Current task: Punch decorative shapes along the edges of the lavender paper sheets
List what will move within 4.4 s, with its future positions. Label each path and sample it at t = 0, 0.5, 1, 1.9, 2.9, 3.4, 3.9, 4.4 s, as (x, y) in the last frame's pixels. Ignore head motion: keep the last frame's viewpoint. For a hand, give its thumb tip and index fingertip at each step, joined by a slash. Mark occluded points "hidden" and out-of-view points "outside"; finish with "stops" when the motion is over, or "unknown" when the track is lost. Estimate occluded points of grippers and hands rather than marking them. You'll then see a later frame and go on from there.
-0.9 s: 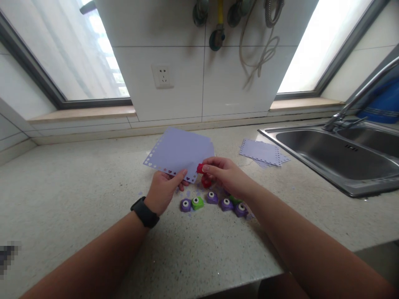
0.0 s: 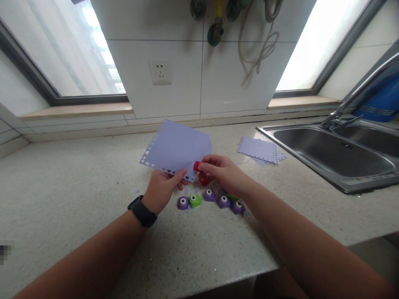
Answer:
lavender paper sheet with punched edges: (174, 150) (174, 152) (175, 152) (177, 143) (177, 144) (177, 145) stops
right hand: (198, 165)/(201, 169) (197, 169)/(200, 170) (197, 171)/(200, 172) (198, 178)/(196, 169) (197, 176)/(200, 172) (197, 172)/(204, 174) stops

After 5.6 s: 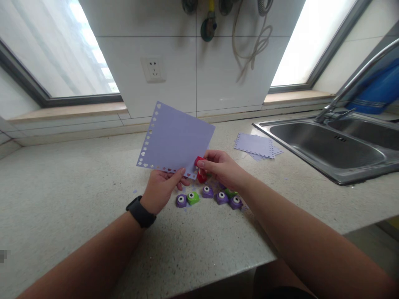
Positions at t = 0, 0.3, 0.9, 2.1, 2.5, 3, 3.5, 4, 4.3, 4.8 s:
lavender paper sheet with punched edges: (175, 142) (175, 142) (172, 143) (170, 143) (169, 141) (182, 186) (190, 175) (184, 176) stops
red craft punch: (200, 163) (200, 164) (197, 165) (197, 164) (197, 166) (197, 157) (204, 145) (204, 149) (205, 154) (204, 156)
left hand: (186, 170)/(186, 182) (187, 170)/(187, 181) (187, 170)/(187, 180) (186, 169)/(186, 179) (184, 170)/(179, 186) (171, 163)/(177, 162) (160, 154)/(178, 157) (178, 163)/(179, 159) (178, 162)/(177, 159) (175, 159)/(174, 159)
right hand: (197, 163)/(200, 165) (196, 163)/(200, 166) (195, 164)/(201, 169) (195, 161)/(200, 168) (194, 171)/(193, 163) (196, 172)/(194, 158) (209, 151)/(200, 144) (203, 157)/(201, 143) (205, 152)/(202, 149) (206, 151)/(201, 147)

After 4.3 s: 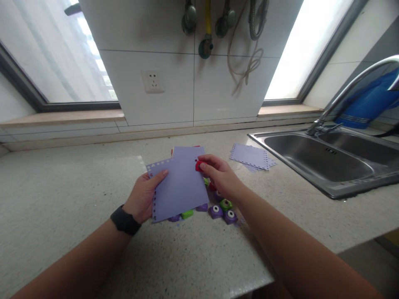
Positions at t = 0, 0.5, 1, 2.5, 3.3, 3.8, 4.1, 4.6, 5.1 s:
right hand: (199, 164)/(196, 160) (201, 163)/(196, 158) (200, 163)/(197, 162) (200, 163)/(202, 165) (200, 163)/(201, 165) (200, 163)/(202, 163) (200, 163)/(203, 159) (200, 165)/(202, 163) (197, 172)/(199, 162)

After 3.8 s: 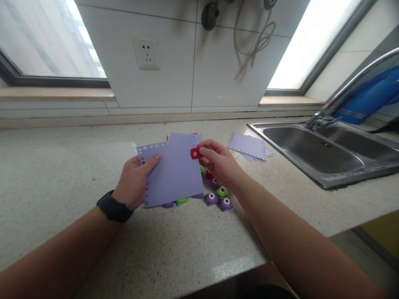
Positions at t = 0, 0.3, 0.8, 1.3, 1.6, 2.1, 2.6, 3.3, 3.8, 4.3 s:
lavender paper sheet with punched edges: (172, 174) (172, 173) (172, 173) (172, 173) (173, 173) (173, 175) (180, 177) hidden hidden hidden
red craft punch: (196, 154) (196, 153) (194, 152) (193, 152) (194, 150) (196, 151) (211, 144) hidden hidden hidden
left hand: (163, 154)/(164, 153) (163, 155)/(165, 154) (163, 155)/(165, 153) (163, 156)/(164, 155) (164, 156)/(166, 155) (164, 154)/(167, 154) (168, 152)/(172, 149) unknown
right hand: (198, 149)/(201, 149) (198, 149)/(201, 145) (198, 150)/(200, 149) (194, 158)/(196, 148) (195, 158)/(197, 148) (200, 161)/(196, 152) (218, 154)/(212, 139) unknown

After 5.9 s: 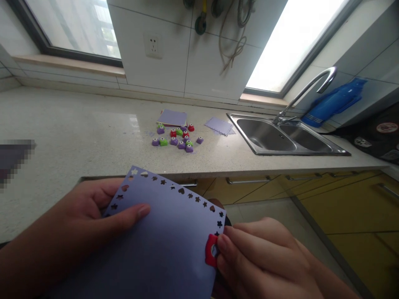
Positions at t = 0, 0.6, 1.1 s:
right hand: (216, 259)/(212, 259) (211, 278)/(223, 272) (211, 278)/(231, 278)

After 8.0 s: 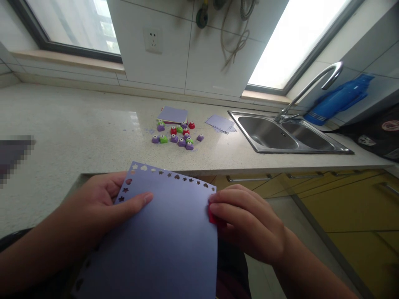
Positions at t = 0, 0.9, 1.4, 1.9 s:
lavender paper sheet with punched edges: (159, 235) (148, 229) (164, 224) hidden
red craft punch: (213, 215) (209, 216) (205, 190) (203, 204)
left hand: (155, 195)/(152, 195) (147, 181)/(152, 178) unknown
right hand: (216, 223)/(209, 211) (205, 224)/(203, 210) (196, 220)/(196, 190) (195, 214)/(192, 195)

